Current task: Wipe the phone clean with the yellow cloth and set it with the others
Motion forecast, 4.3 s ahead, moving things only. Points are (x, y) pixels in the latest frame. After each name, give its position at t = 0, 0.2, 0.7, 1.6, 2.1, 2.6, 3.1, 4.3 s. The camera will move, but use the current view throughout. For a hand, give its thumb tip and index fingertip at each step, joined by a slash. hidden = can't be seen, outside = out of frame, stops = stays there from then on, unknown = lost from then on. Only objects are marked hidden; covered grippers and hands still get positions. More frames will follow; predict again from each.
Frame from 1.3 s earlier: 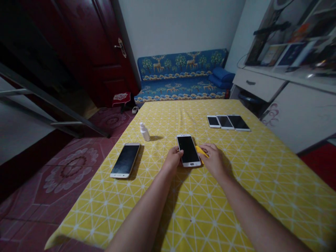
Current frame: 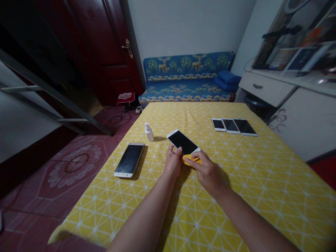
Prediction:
white phone with pink back: (183, 144) (183, 144) (186, 146) (196, 156) (197, 158) (202, 157) (191, 154) (203, 170)
yellow cloth: (191, 160) (196, 155) (204, 153) (212, 149) (214, 149) (219, 150) (217, 151) (206, 147)
left hand: (185, 147)/(178, 146) (185, 147)/(178, 145) (186, 147)/(183, 145) (195, 154)/(199, 150) (198, 155)/(200, 149) (203, 166)/(208, 152) (186, 148)/(201, 147) (201, 160)/(207, 154)
right hand: (197, 164)/(183, 160) (204, 159)/(190, 155) (210, 155)/(200, 147) (215, 152)/(211, 143) (216, 153)/(214, 142) (220, 153)/(216, 143) (218, 149)/(216, 143) (211, 152)/(202, 144)

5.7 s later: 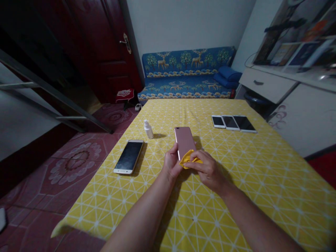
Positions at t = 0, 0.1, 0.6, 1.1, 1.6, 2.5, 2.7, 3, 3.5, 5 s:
white phone with pink back: (185, 143) (185, 144) (183, 144) (187, 145) (194, 152) (198, 159) (195, 153) (191, 147) (196, 154) (190, 151)
yellow cloth: (190, 159) (192, 158) (195, 157) (196, 160) (203, 148) (203, 148) (196, 152) (190, 160) (192, 153) (205, 149)
left hand: (179, 142)/(191, 141) (178, 142)/(189, 140) (177, 142)/(187, 139) (181, 143)/(192, 142) (187, 148)/(195, 145) (192, 152)/(199, 147) (188, 149)/(195, 146) (184, 147)/(192, 146) (185, 145)/(196, 148) (184, 144)/(193, 146)
right hand: (196, 163)/(183, 166) (197, 162)/(185, 165) (202, 159)/(192, 163) (202, 161)/(196, 168) (210, 153)/(200, 153) (208, 152)/(196, 149) (201, 157)/(190, 156) (196, 164)/(185, 167) (195, 159)/(185, 158) (209, 152)/(202, 146)

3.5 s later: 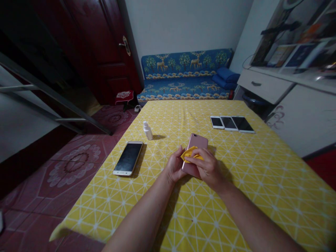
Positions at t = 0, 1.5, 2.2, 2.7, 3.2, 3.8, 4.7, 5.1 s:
white phone with pink back: (195, 155) (189, 152) (193, 153) stops
yellow cloth: (191, 154) (204, 150) (200, 149) (207, 149) (202, 157) (196, 153) (189, 149) (191, 139)
left hand: (184, 146)/(194, 149) (183, 145)/(192, 147) (191, 152)/(192, 144) (194, 154)/(191, 143) (193, 156)/(188, 142) unknown
right hand: (194, 160)/(184, 159) (208, 153)/(200, 146) (205, 151)/(199, 147) (210, 151)/(209, 144) (205, 150)/(203, 145) (192, 174)/(196, 144) (195, 170)/(198, 143) (194, 170)/(199, 142)

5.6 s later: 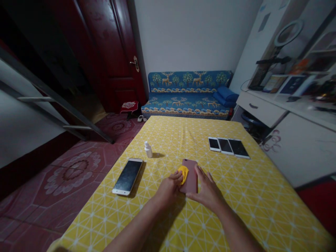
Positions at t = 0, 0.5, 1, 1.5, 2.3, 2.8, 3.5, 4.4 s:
yellow cloth: (183, 174) (181, 187) (186, 184) (189, 165) (184, 180) (182, 182) (181, 181) (180, 178)
left hand: (181, 185)/(190, 176) (179, 209)/(187, 190) (188, 203)/(190, 188) (189, 176)/(193, 167) (182, 198)/(189, 184) (182, 198)/(186, 185) (183, 196)/(184, 184) (185, 191)/(186, 184)
right hand: (189, 193)/(195, 165) (189, 193)/(195, 165) (193, 194)/(196, 166) (192, 193)/(196, 163) (189, 193)/(195, 165) (190, 191)/(197, 165) (199, 176)/(202, 161) (195, 173)/(198, 161)

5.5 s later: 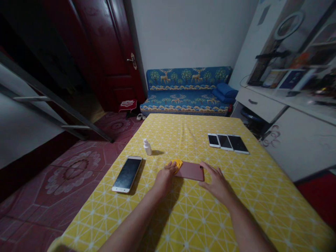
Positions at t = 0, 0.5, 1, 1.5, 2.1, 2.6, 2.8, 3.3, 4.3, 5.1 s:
white phone with pink back: (188, 170) (187, 170) (186, 169) (187, 170) (187, 170) (188, 170) (189, 170) (188, 169) (187, 169) (202, 165)
yellow cloth: (177, 165) (186, 168) (199, 172) (184, 171) (173, 164) (182, 155) (182, 158) (186, 171) (178, 162) (179, 162)
left hand: (174, 180)/(182, 170) (185, 186)/(193, 172) (201, 187)/(205, 176) (180, 189)/(188, 175) (169, 179)/(176, 165) (181, 164)/(187, 157) (181, 167)/(188, 160) (189, 187)/(193, 175) (175, 175)/(180, 165) (172, 177)/(178, 163)
right hand: (202, 181)/(201, 162) (202, 179)/(200, 163) (207, 180)/(201, 163) (205, 180)/(201, 163) (201, 183)/(198, 169) (194, 186)/(194, 179) (193, 184)/(196, 172) (196, 182)/(198, 170) (188, 183)/(194, 168) (214, 174)/(211, 170)

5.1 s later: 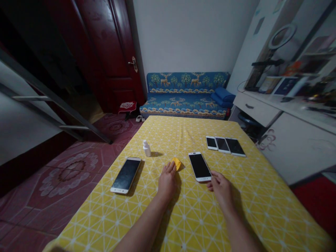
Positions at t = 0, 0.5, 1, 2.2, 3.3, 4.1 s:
white phone with pink back: (200, 167) (214, 164) (214, 165) (213, 160) stops
yellow cloth: (177, 164) (177, 164) (177, 164) (177, 163) (181, 172) (181, 176)
left hand: (171, 179)/(177, 165) (171, 179)/(178, 165) (171, 179)/(178, 166) (171, 180)/(177, 166) (181, 178)/(185, 176) (134, 173)/(126, 162)
right hand: (212, 176)/(209, 172) (223, 174)/(224, 173) (213, 177)/(223, 172) (211, 170)/(221, 165) (188, 183)/(185, 170) (190, 181)/(186, 179)

